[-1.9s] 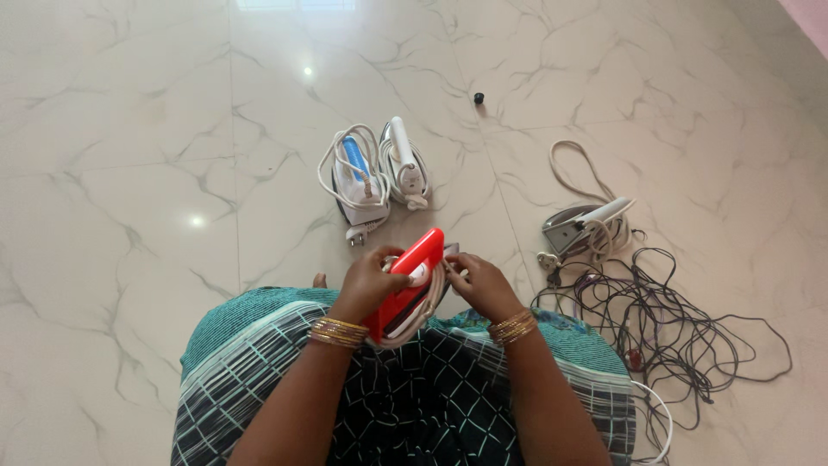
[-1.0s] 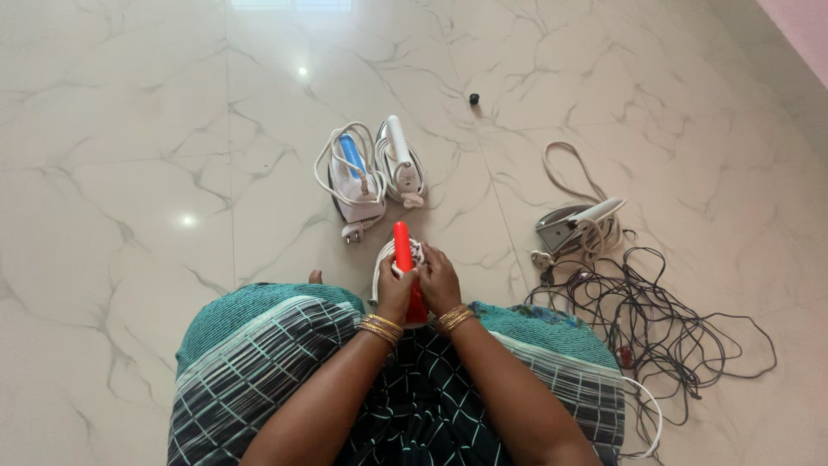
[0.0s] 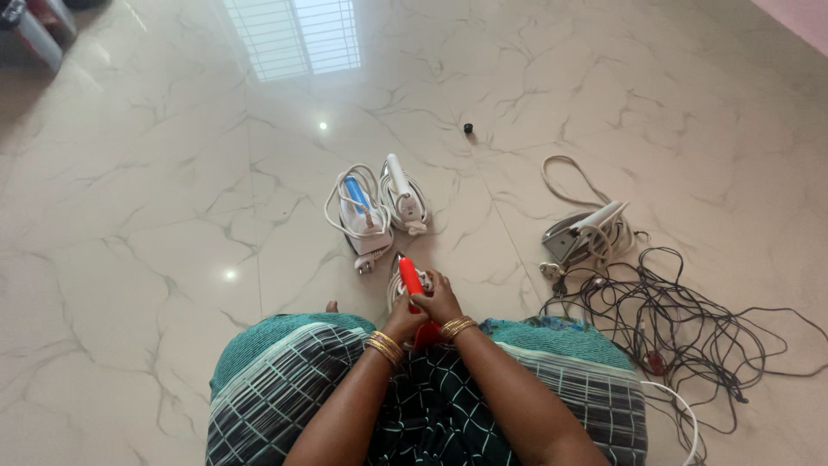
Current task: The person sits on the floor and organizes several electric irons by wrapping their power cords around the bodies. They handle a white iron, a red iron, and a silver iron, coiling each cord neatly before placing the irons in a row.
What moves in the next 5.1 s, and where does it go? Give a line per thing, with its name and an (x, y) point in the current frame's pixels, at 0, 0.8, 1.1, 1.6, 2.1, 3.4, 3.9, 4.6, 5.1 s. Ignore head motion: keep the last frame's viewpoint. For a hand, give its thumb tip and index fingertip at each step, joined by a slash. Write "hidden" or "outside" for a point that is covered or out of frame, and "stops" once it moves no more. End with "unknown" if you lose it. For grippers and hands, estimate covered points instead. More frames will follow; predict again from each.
red iron: (411, 295) (446, 281) (454, 260) (443, 215) (443, 180) stops
silver iron: (582, 234) (582, 234) (582, 234) (582, 234) (582, 234) (572, 217) (498, 240) (414, 266) (416, 263)
white power cord of the silver iron: (580, 198) (580, 198) (580, 198) (580, 198) (580, 198) (580, 198) (556, 201) (507, 241) (507, 245)
left hand: (431, 310)/(408, 278) (349, 271)/(323, 250) (386, 295)/(358, 256) (413, 313)/(389, 264) (424, 324)/(403, 282) (413, 316)/(390, 274) (413, 312)/(391, 274) (414, 314)/(397, 278) (415, 320)/(402, 286)
right hand: (411, 295)/(429, 269) (444, 279)/(473, 250) (454, 259)/(484, 239) (442, 209)/(473, 195) (442, 178)/(463, 164) (551, 229)/(577, 205) (480, 269)/(495, 234) (477, 277)/(480, 262) (447, 296)/(460, 296)

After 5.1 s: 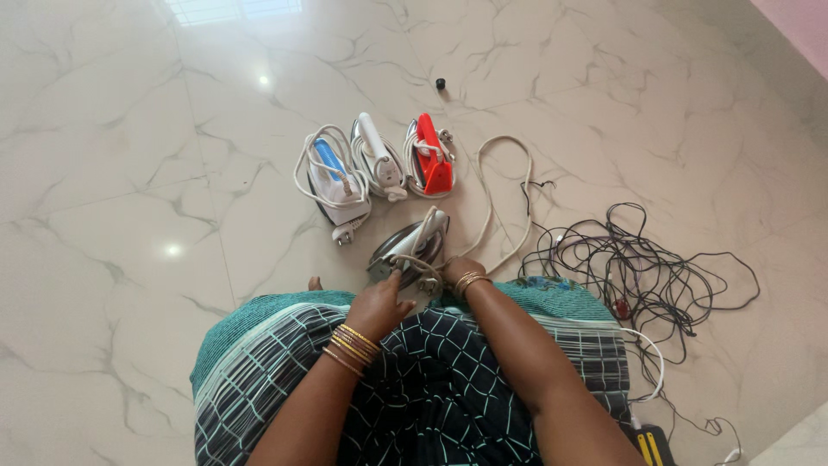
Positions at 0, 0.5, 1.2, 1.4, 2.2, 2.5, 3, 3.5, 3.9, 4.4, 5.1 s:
white power cord of the silver iron: (492, 220) (492, 217) (477, 205) (463, 218) (461, 216) (470, 216) (502, 269) (473, 244) (464, 324) (453, 301) (464, 243)
left hand: (412, 304)/(396, 270) (414, 306)/(397, 271) (413, 299)/(399, 269) (414, 281)/(403, 269) (375, 254)/(382, 253) (399, 267)/(408, 253) (430, 309)/(424, 307) (365, 247)/(366, 255) (373, 247)/(377, 252) (362, 243)/(359, 260) (402, 275)/(396, 262)
right hand: (435, 275)/(447, 273) (448, 260)/(452, 259) (477, 231)/(474, 212) (464, 255)/(456, 235) (413, 298)/(405, 298) (458, 256)/(444, 256) (548, 237)/(548, 233) (605, 235)/(586, 230) (468, 260)/(459, 255) (502, 240)/(498, 250) (530, 232)/(517, 247)

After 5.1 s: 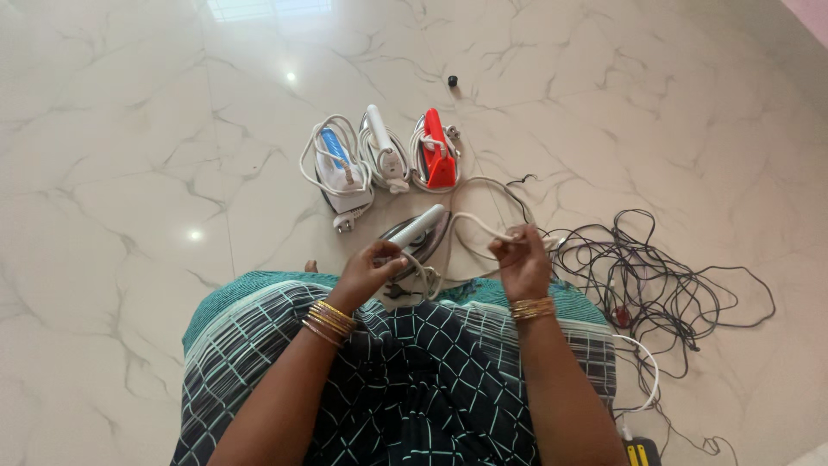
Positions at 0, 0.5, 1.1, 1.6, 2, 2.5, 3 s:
white power cord of the silver iron: (466, 233) (450, 265) (439, 208) (415, 248) (433, 245) (439, 221) (464, 226)
left hand: (404, 262)/(400, 250) (415, 279)/(412, 279) (296, 215)/(304, 227) (424, 292)/(415, 249) (394, 256)/(385, 258) (312, 215)/(314, 227) (350, 233)/(355, 243)
right hand: (534, 225)/(519, 240) (490, 236)/(483, 252) (624, 245)/(611, 242) (428, 273)/(420, 281) (508, 236)/(498, 243) (607, 236)/(600, 236) (601, 232)/(584, 240)

